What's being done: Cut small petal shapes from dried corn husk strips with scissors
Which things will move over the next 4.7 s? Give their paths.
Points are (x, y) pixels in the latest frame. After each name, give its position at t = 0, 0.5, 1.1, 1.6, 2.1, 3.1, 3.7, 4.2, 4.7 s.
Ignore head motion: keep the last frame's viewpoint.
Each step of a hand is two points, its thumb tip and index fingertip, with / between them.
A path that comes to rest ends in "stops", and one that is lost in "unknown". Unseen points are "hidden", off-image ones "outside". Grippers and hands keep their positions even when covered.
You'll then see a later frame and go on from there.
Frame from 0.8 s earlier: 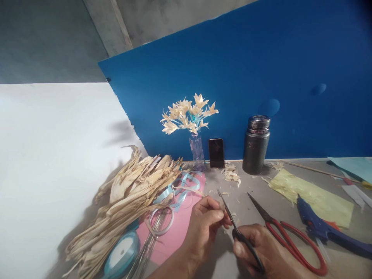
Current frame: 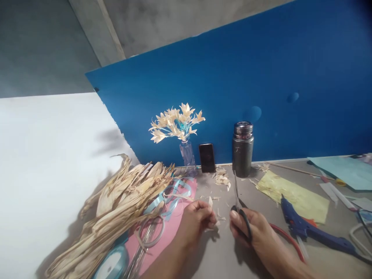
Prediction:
black-handled scissors: (238, 206) (258, 189) (251, 192) (241, 203) (235, 213) (234, 205) (233, 211) (231, 216) (233, 223)
small corn husk petal: (210, 202) (216, 176) hidden hidden hidden hidden hidden hidden hidden
short corn husk strip: hidden hidden hidden hidden hidden (205, 216) (220, 223) stops
left hand: (214, 208)/(208, 209) (219, 172)/(217, 172) (196, 216)/(200, 218) (201, 212)/(203, 218) (202, 212)/(203, 214) (202, 216)/(207, 215) (224, 225)/(220, 227) (226, 229)/(219, 234) (215, 233)/(215, 241)
right hand: (229, 208)/(237, 235) (247, 186)/(250, 206) (239, 194)/(248, 209) (231, 209)/(240, 219) (228, 219)/(230, 215) (223, 215)/(227, 215) (226, 223)/(226, 219) (229, 227)/(228, 226) (234, 229)/(236, 232)

